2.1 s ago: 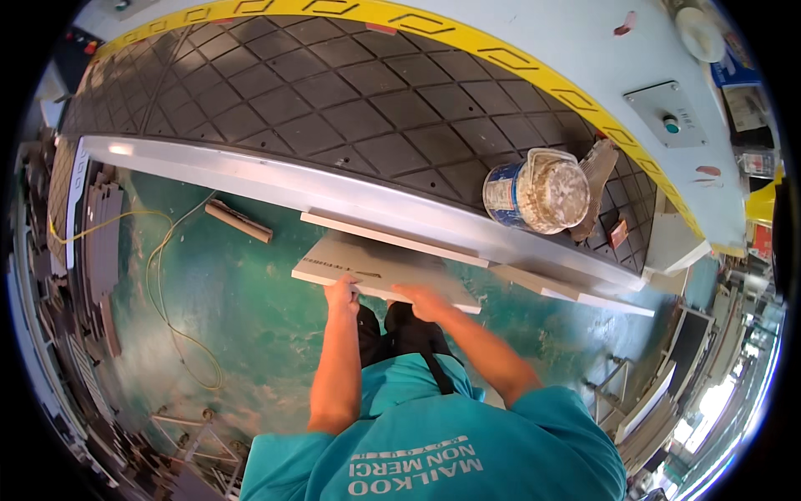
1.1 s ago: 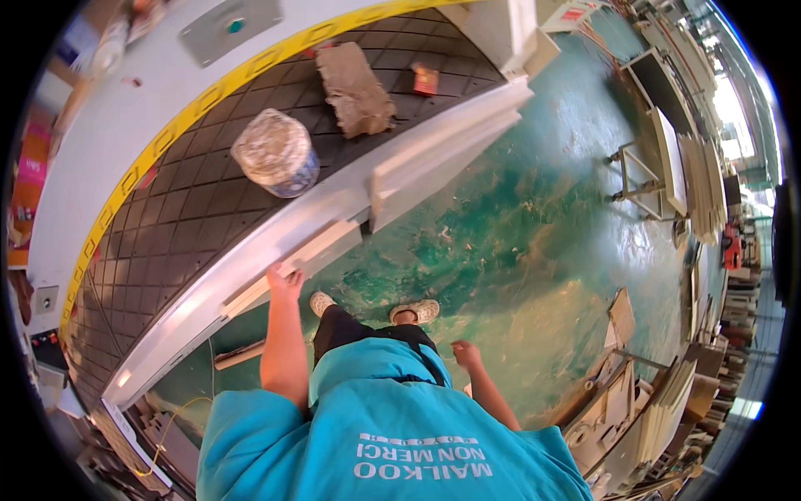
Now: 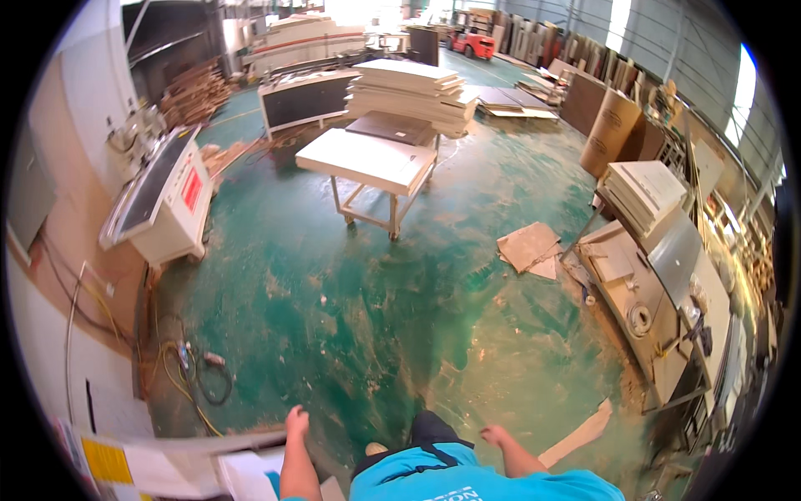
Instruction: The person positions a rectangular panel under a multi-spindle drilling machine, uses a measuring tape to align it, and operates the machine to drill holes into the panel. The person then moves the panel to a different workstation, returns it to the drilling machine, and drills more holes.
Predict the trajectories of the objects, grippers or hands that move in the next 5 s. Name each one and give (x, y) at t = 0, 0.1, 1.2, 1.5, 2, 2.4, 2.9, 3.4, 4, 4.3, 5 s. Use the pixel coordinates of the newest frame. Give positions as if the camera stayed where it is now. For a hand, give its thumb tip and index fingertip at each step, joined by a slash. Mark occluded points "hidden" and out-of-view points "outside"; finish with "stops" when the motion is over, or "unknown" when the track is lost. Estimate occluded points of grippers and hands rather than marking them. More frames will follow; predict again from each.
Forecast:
beige printed panel with white sticker: (365, 157) (365, 157) (358, 159) (350, 173) (334, 161) (294, 150) (243, 150) (189, 165) (176, 167) (179, 171) (185, 167)
yellow air blow gun: hidden hidden hidden hidden hidden (183, 132) (183, 132) (183, 132) (184, 136) (200, 124) (188, 129)
left hand: (304, 416)/(299, 409) (301, 368)/(296, 362) (249, 243)/(247, 243) (291, 164)/(290, 163) (301, 152)/(295, 158) (250, 149)/(249, 157) (192, 171)/(194, 179) (164, 192)/(170, 199) (183, 173)/(181, 178) (196, 151)/(198, 155) (188, 167)/(191, 174)
right hand: (477, 437)/(475, 433) (479, 434)/(477, 431) (396, 197)/(412, 200) (396, 214)/(395, 223) (393, 205)/(390, 218) (359, 169)/(361, 175) (293, 125)/(293, 132) (210, 131)/(215, 136) (189, 136)/(183, 136) (199, 127)/(200, 129) (192, 129)/(194, 133)

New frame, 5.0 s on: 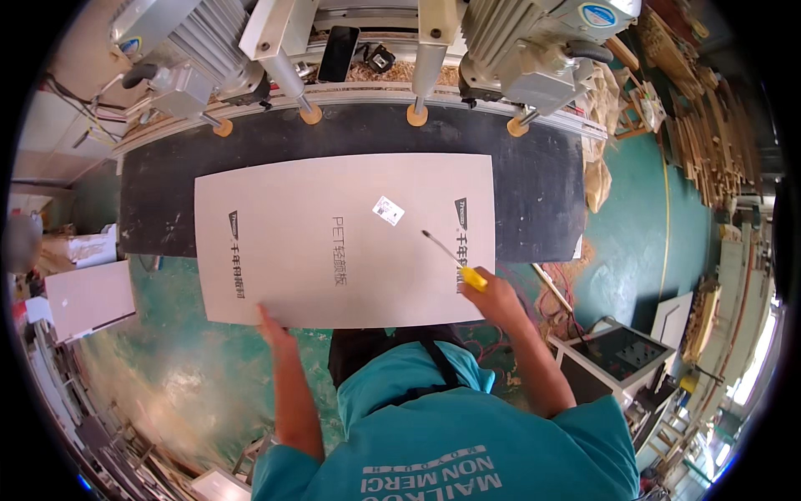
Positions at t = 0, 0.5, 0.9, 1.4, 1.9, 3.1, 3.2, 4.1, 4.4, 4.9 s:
yellow air blow gun: (472, 278) (267, 331) (208, 291) (248, 317) (268, 310) (244, 317) (246, 318) (246, 329) (202, 337) (196, 319)
small metal scraper blade: hidden hidden hidden hidden (577, 54) (488, 163) (486, 160) (443, 146) (237, 173) (388, 171)
left hand: (258, 303)/(265, 300) (209, 296)/(206, 294) (224, 287)/(229, 277) (267, 319)/(263, 316) (286, 310)/(279, 314) (257, 319)/(253, 319) (260, 321)/(256, 322) (263, 330)/(255, 325) (219, 335)/(216, 332) (212, 322)/(209, 327)
right hand: (453, 305)/(458, 295) (274, 339)/(284, 321) (198, 284)/(205, 252) outside (576, 83)/(580, 68) (492, 170)/(497, 169) (489, 169)/(495, 166) (441, 151)/(443, 146) (238, 178)/(237, 174) (389, 183)/(391, 178)

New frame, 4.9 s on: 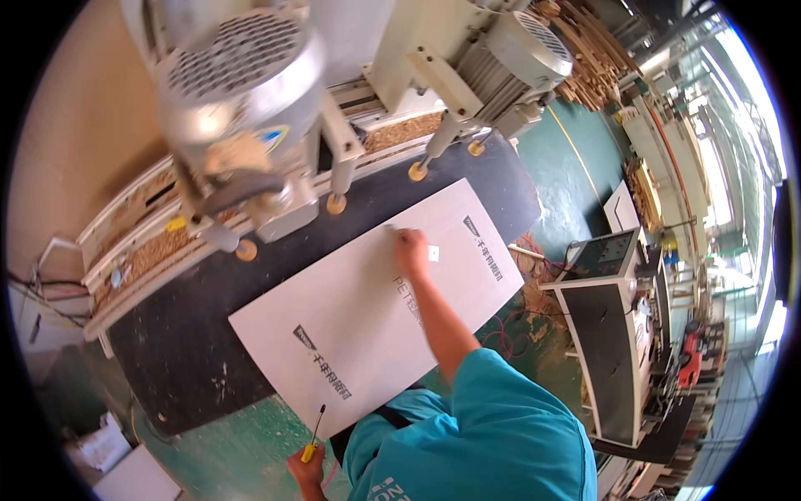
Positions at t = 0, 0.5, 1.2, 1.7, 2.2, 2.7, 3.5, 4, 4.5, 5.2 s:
yellow air blow gun: (308, 452) (331, 443) (271, 488) (301, 493) (356, 498) outside (415, 437) (467, 395) (465, 397) (426, 421)
small metal scraper blade: (394, 229) (456, 190) (228, 323) (246, 335) (255, 342) (308, 330) (472, 194) (454, 170) (504, 277) (512, 270)
left hand: (320, 446)/(317, 452) (345, 435)/(336, 440) (275, 478)/(275, 482) (300, 482)/(303, 485) (352, 486)/(354, 489) outside (423, 428)/(421, 437) (475, 382)/(473, 392) (473, 386)/(471, 396) (439, 415)/(431, 422)
right hand: (401, 237)/(399, 233) (458, 192)/(457, 188) (217, 344)/(213, 340) (256, 346)/(249, 343) (265, 351)/(264, 349) (307, 369)/(305, 364) (478, 200)/(477, 196) (458, 174)/(456, 172) (514, 281)/(509, 279) (518, 276)/(514, 274)

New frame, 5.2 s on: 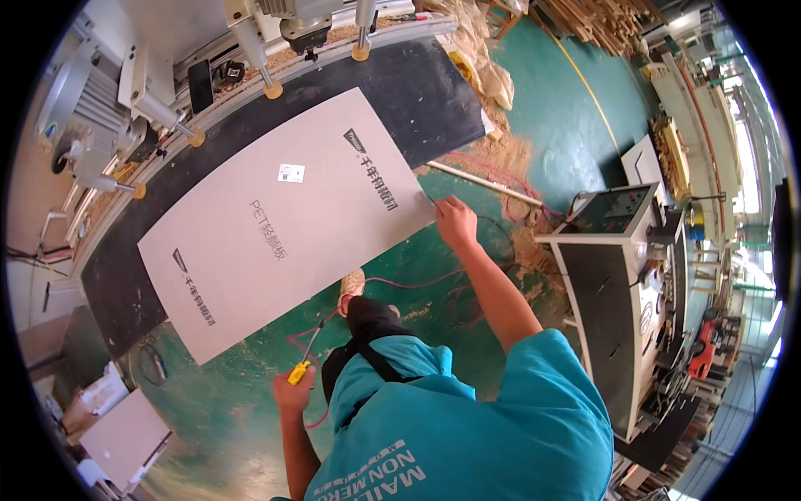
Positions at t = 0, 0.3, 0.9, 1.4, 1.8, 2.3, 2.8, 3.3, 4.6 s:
yellow air blow gun: (298, 372) (272, 372) (199, 405) (185, 428) (184, 415) (222, 405) (212, 423) (194, 456) (166, 337)
small metal scraper blade: (432, 200) (430, 211) (316, 264) (241, 313) (198, 343) (261, 309) (356, 258) hidden (65, 138)
left hand: (312, 368)/(308, 375) (285, 368)/(281, 374) (206, 402)/(207, 407) (190, 425)/(193, 428) (191, 412)/(193, 416) (232, 406)/(226, 406) (220, 422)/(218, 424) (199, 452)/(204, 456) (167, 331)/(170, 317)
right hand: (441, 209)/(436, 205) (435, 211)/(432, 211) (322, 283)/(320, 275) (239, 284)/(241, 277) (205, 358)/(203, 352) (474, 214)/(477, 212) (357, 266)/(356, 256) (192, 358)/(192, 353) (72, 172)/(73, 154)

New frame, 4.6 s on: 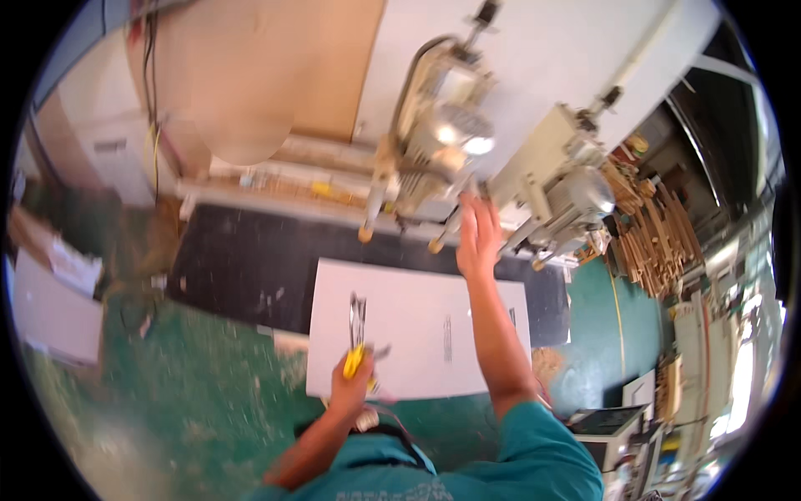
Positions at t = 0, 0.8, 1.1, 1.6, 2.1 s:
beige printed panel with white sticker: hidden (427, 333) (439, 323) (462, 272) (463, 298)
yellow air blow gun: (354, 361) (536, 423) (574, 417) (548, 387) (516, 389)
left hand: (372, 358)/(372, 349) (430, 390)/(443, 370) (432, 374)/(454, 355) (504, 273)/(488, 262) (513, 264)/(492, 258)
right hand: (463, 213)/(464, 200) (529, 432)/(522, 429) (576, 423)/(567, 418) (547, 387)/(539, 387) (530, 380)/(521, 375)

